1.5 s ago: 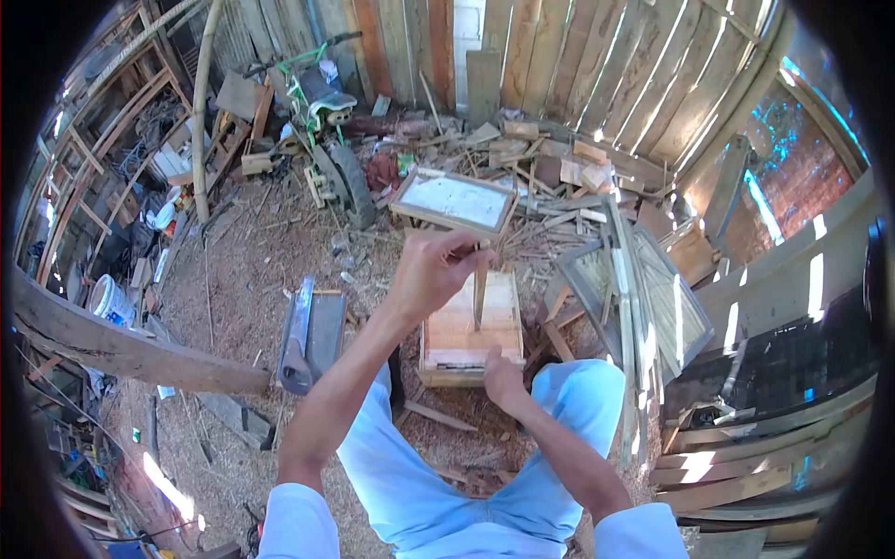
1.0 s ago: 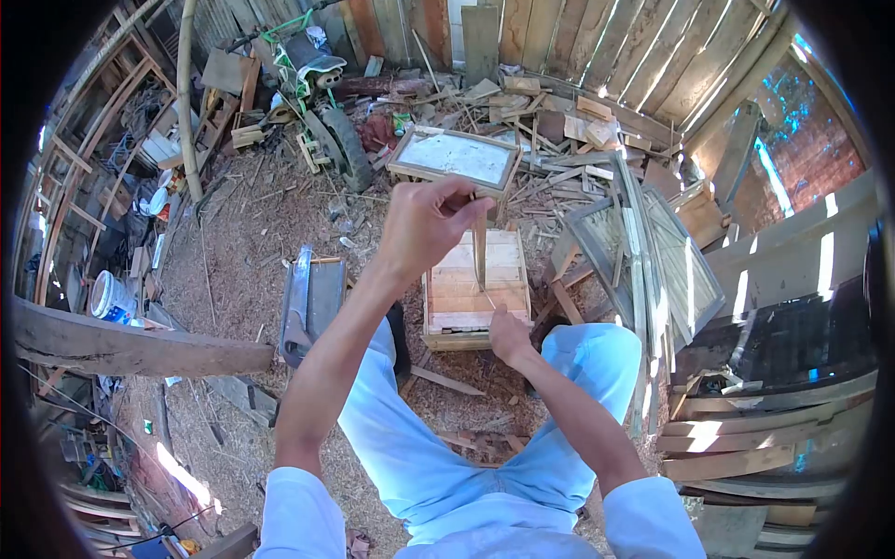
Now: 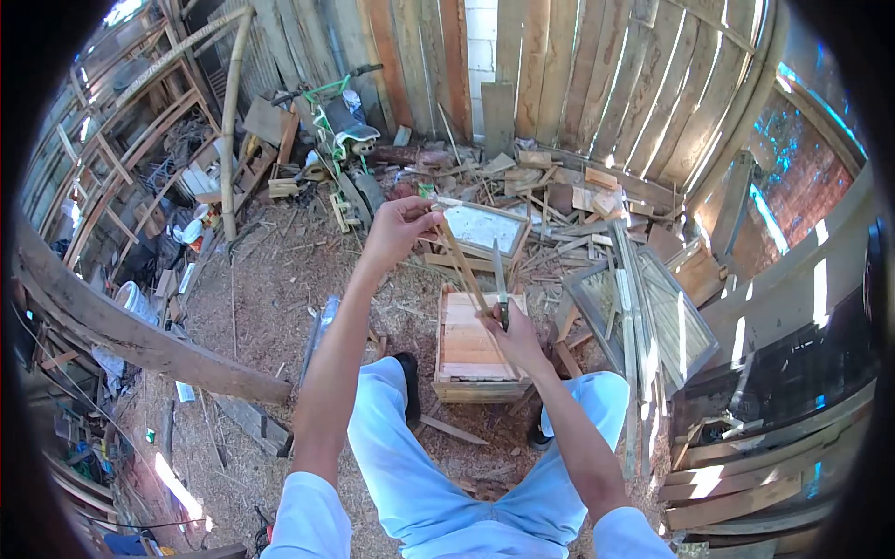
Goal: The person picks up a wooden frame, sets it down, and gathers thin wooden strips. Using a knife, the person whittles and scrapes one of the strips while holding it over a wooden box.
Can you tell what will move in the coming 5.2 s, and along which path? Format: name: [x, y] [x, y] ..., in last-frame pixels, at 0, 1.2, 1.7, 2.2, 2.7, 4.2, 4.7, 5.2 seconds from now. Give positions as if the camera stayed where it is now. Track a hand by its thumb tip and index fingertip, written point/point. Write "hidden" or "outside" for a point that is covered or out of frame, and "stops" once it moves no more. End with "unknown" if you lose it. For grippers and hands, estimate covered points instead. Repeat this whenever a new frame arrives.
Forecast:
knife with dark handle: [501, 289] [508, 310] [509, 325] [500, 286] [491, 304] [510, 290] [485, 309] [492, 303]
thin wooden strip: [460, 261] [477, 319] [464, 302] [458, 282] [494, 283] [513, 284] stops
wider flat wooden strip: [464, 266] [488, 325] [497, 345] [488, 349] stops
left hand: [438, 210]/[439, 204] [479, 320]/[477, 321] [466, 302]/[469, 300] [458, 309]/[466, 304] [478, 303]/[484, 295] [485, 314]/[489, 312] stops
right hand: [488, 316]/[500, 312] [483, 327]/[495, 322] [490, 341]/[504, 338] [502, 300]/[502, 302] [501, 308]/[502, 316] [512, 296]/[503, 288] [498, 313]/[487, 305] [499, 308]/[493, 308]

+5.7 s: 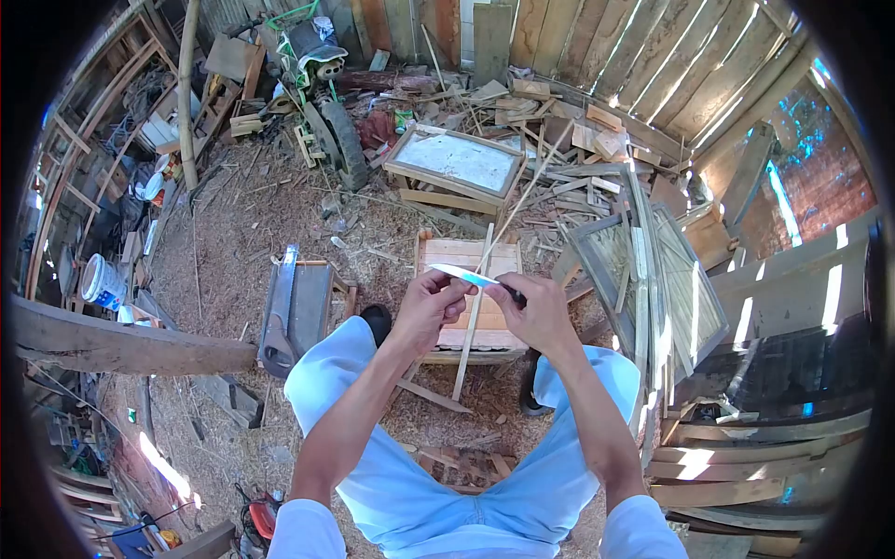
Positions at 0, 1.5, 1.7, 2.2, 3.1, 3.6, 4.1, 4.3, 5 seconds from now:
knife with dark handle: [481, 281] [550, 207] [562, 189] [561, 201] [493, 262] [537, 231] [607, 220] [562, 231] [517, 241]
thin wooden strip: [491, 246] [490, 262] [488, 256] [460, 256] [503, 256] [498, 258] [489, 241] [497, 237] [506, 250]
left hand: [468, 278]/[472, 277] [464, 289]/[474, 284] [461, 286]/[471, 282] [454, 263]/[459, 259] [477, 274]/[478, 274] [467, 275]/[468, 272] [452, 267]/[455, 269] [469, 262]/[474, 266] [487, 264]/[493, 265]
right hand: [490, 285]/[501, 286] [559, 214]/[567, 219] [572, 192]/[580, 199] [570, 224]/[557, 215] [511, 269]/[502, 255] [548, 248]/[535, 240] [606, 226]/[595, 215] [569, 235]/[556, 227] [528, 249]/[513, 241]

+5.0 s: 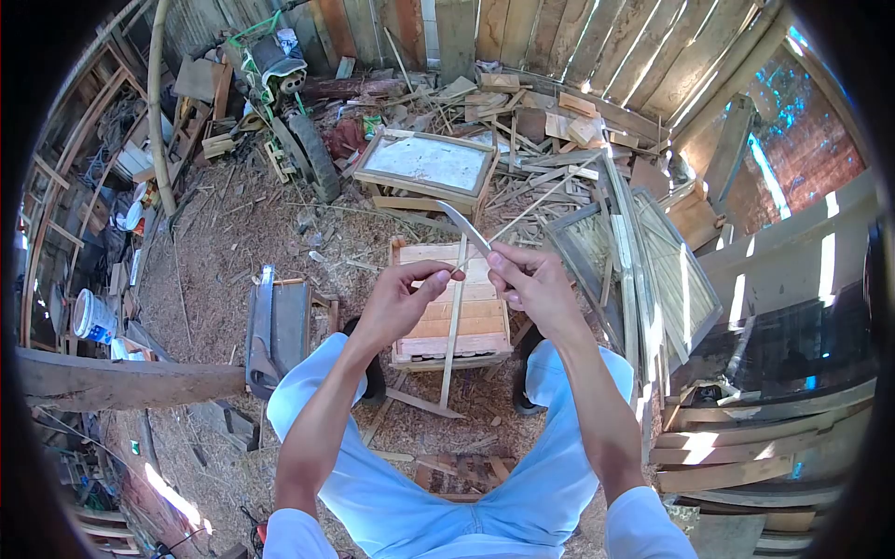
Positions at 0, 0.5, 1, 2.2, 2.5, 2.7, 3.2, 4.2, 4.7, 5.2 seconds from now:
knife with dark handle: [482, 246] [560, 201] [499, 237] [558, 202] [594, 192] [599, 194] [590, 216] [522, 244] [494, 270] [561, 224]
thin wooden strip: [471, 256] [457, 267] [467, 264] [451, 262] [441, 236] [451, 247] [467, 276] [470, 286] [467, 279] [464, 289]
left hand: [451, 273]/[460, 273] [434, 283]/[443, 287] [441, 280]/[450, 284] [412, 280]/[419, 283] [382, 272]/[388, 269] [396, 278]/[404, 273] [459, 281]/[463, 281] [460, 292]/[463, 295] [455, 284]/[461, 286] [454, 293]/[459, 296]
right hand: [494, 253]/[479, 245] [564, 213]/[553, 211] [510, 246]/[496, 243] [569, 208]/[557, 205] [597, 197]/[585, 194] [584, 196]/[571, 192] [582, 220]/[564, 210] [535, 256]/[520, 245] [513, 277]/[501, 250] [569, 235]/[559, 215]

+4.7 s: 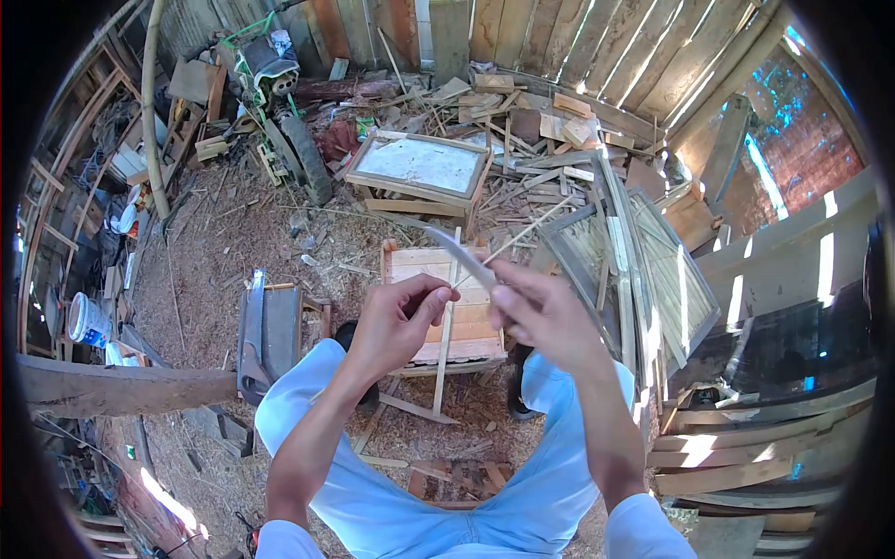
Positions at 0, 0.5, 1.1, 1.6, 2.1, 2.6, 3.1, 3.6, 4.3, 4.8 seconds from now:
knife with dark handle: [485, 277] [556, 228] [475, 278] [581, 222] [475, 280] [460, 288] [513, 252] [504, 259] [514, 252] [481, 282]
right hand: [505, 284]/[493, 256] [565, 239]/[554, 218] [492, 289]/[480, 267] [582, 236]/[570, 213] [486, 293]/[469, 271] [486, 296]/[473, 275] [516, 273]/[501, 258] [519, 272]/[502, 252] [526, 268]/[508, 253] [494, 292]/[475, 286]

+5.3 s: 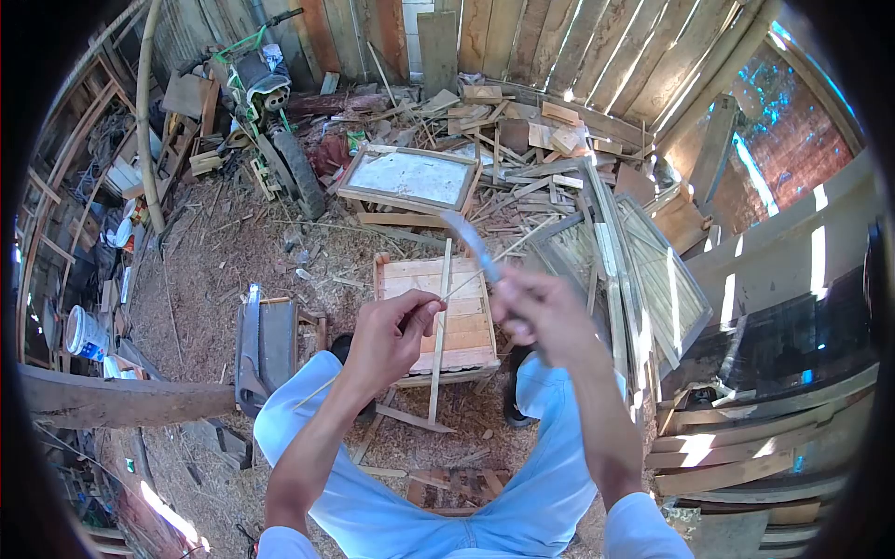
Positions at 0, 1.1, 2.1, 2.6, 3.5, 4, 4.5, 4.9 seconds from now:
knife with dark handle: [489, 267] [474, 274] [482, 273] [511, 247] [472, 271] [505, 249] [505, 244] [518, 208]
thin wooden strip: [443, 299] [376, 238] [428, 283] [455, 257] [463, 280] [455, 290] [449, 274] [436, 273]
left hand: [435, 305]/[439, 304] [387, 248]/[400, 240] [410, 289]/[412, 277] [419, 295]/[424, 298] [435, 306]/[431, 302] [427, 313]/[425, 307] [421, 302]/[418, 302] [409, 303]/[405, 301]
right hand: [506, 284]/[490, 267] [458, 289]/[463, 276] [485, 274]/[487, 267] [513, 265]/[507, 232] [482, 281]/[467, 267] [508, 262]/[497, 253] [510, 256]/[517, 254] [527, 223]/[533, 225]

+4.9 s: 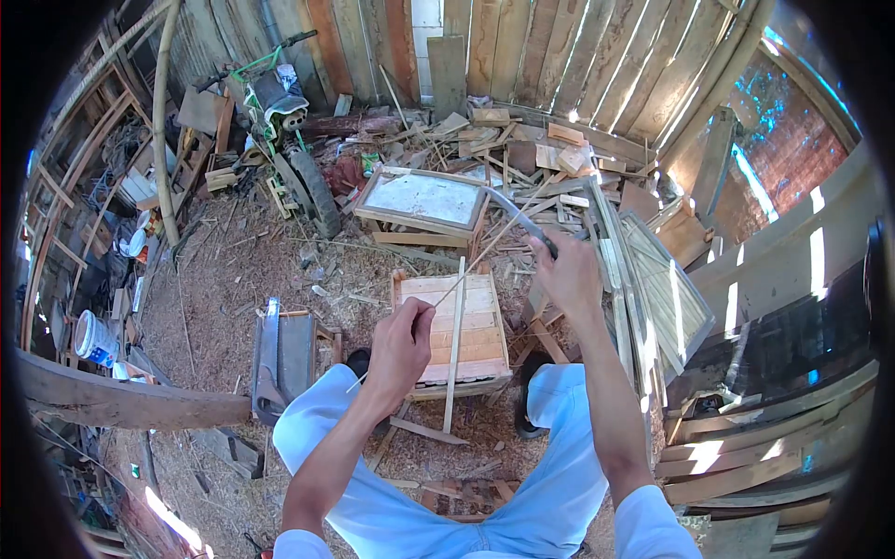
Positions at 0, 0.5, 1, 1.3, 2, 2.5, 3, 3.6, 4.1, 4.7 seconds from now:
knife with dark handle: [529, 225] [566, 195] [459, 295] [461, 306] [481, 290] [508, 269] [551, 247] [589, 235] [464, 301] [500, 274]
thin wooden strip: [456, 284] [442, 247] [470, 259] [483, 277] [474, 299] [472, 308] [470, 312] [455, 288] [474, 288] [478, 299]
left hand: [432, 311]/[428, 309] [412, 298]/[415, 301] [444, 305]/[447, 306] [453, 316]/[457, 320] [451, 325]/[451, 327] [449, 333]/[448, 334] [432, 342]/[432, 345] [414, 330]/[416, 334] [443, 322]/[441, 327] [441, 332]/[437, 336]
right hand: [537, 238]/[542, 240] [567, 206]/[569, 210] [469, 305]/[454, 288] [474, 312]/[458, 303] [490, 301]/[473, 298] [513, 280]/[500, 274] [556, 255]/[544, 250] [590, 240]/[580, 236] [476, 304]/[465, 290] [516, 278]/[502, 275]

